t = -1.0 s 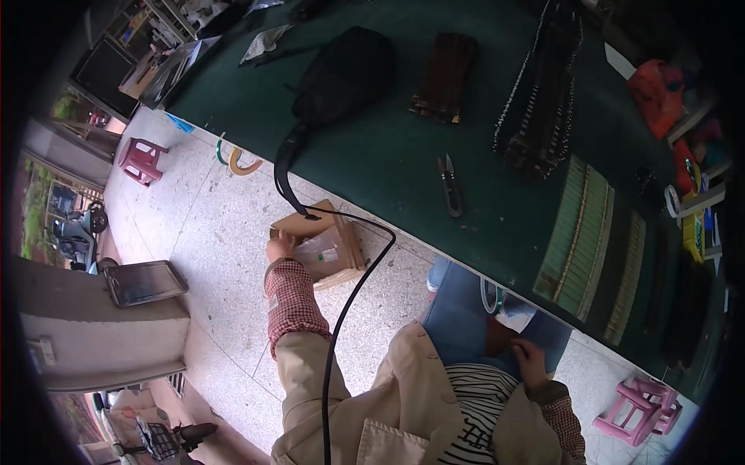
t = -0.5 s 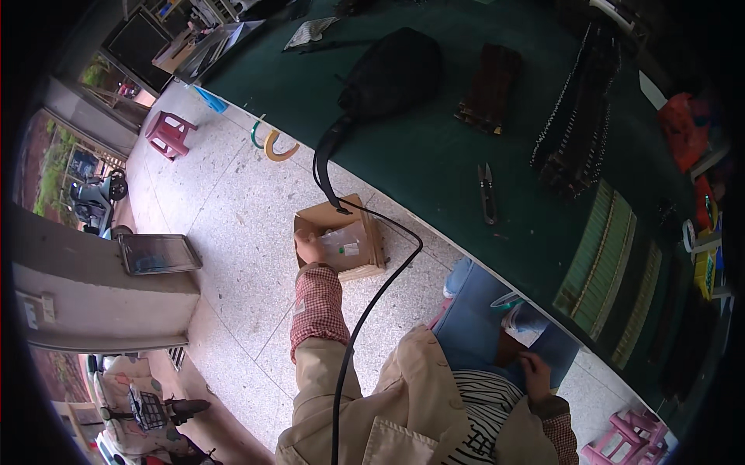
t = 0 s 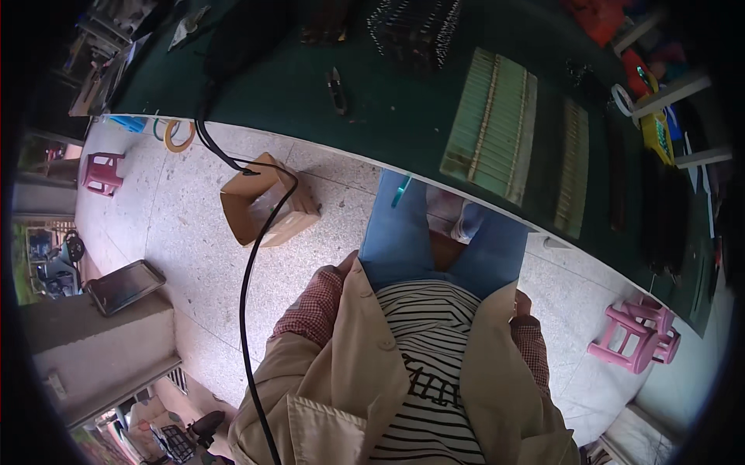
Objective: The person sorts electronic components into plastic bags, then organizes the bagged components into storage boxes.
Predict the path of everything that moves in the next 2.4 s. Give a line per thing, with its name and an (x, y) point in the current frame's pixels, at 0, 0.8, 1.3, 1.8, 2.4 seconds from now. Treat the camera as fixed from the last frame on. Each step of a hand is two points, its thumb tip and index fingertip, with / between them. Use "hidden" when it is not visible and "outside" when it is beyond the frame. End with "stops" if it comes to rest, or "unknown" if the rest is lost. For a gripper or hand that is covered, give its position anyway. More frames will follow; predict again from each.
brown wooden stool: (445, 250) (444, 255) (444, 259) (454, 239) (448, 232)
left hand: (375, 265)/(379, 260) (392, 141)/(395, 140) (366, 217)/(368, 214) (374, 214)/(372, 212) (367, 195)/(367, 195)
right hand: (513, 289)/(509, 290) (533, 238)/(528, 236) (526, 247)/(522, 244) (496, 259)/(490, 249) (512, 282)/(511, 274)

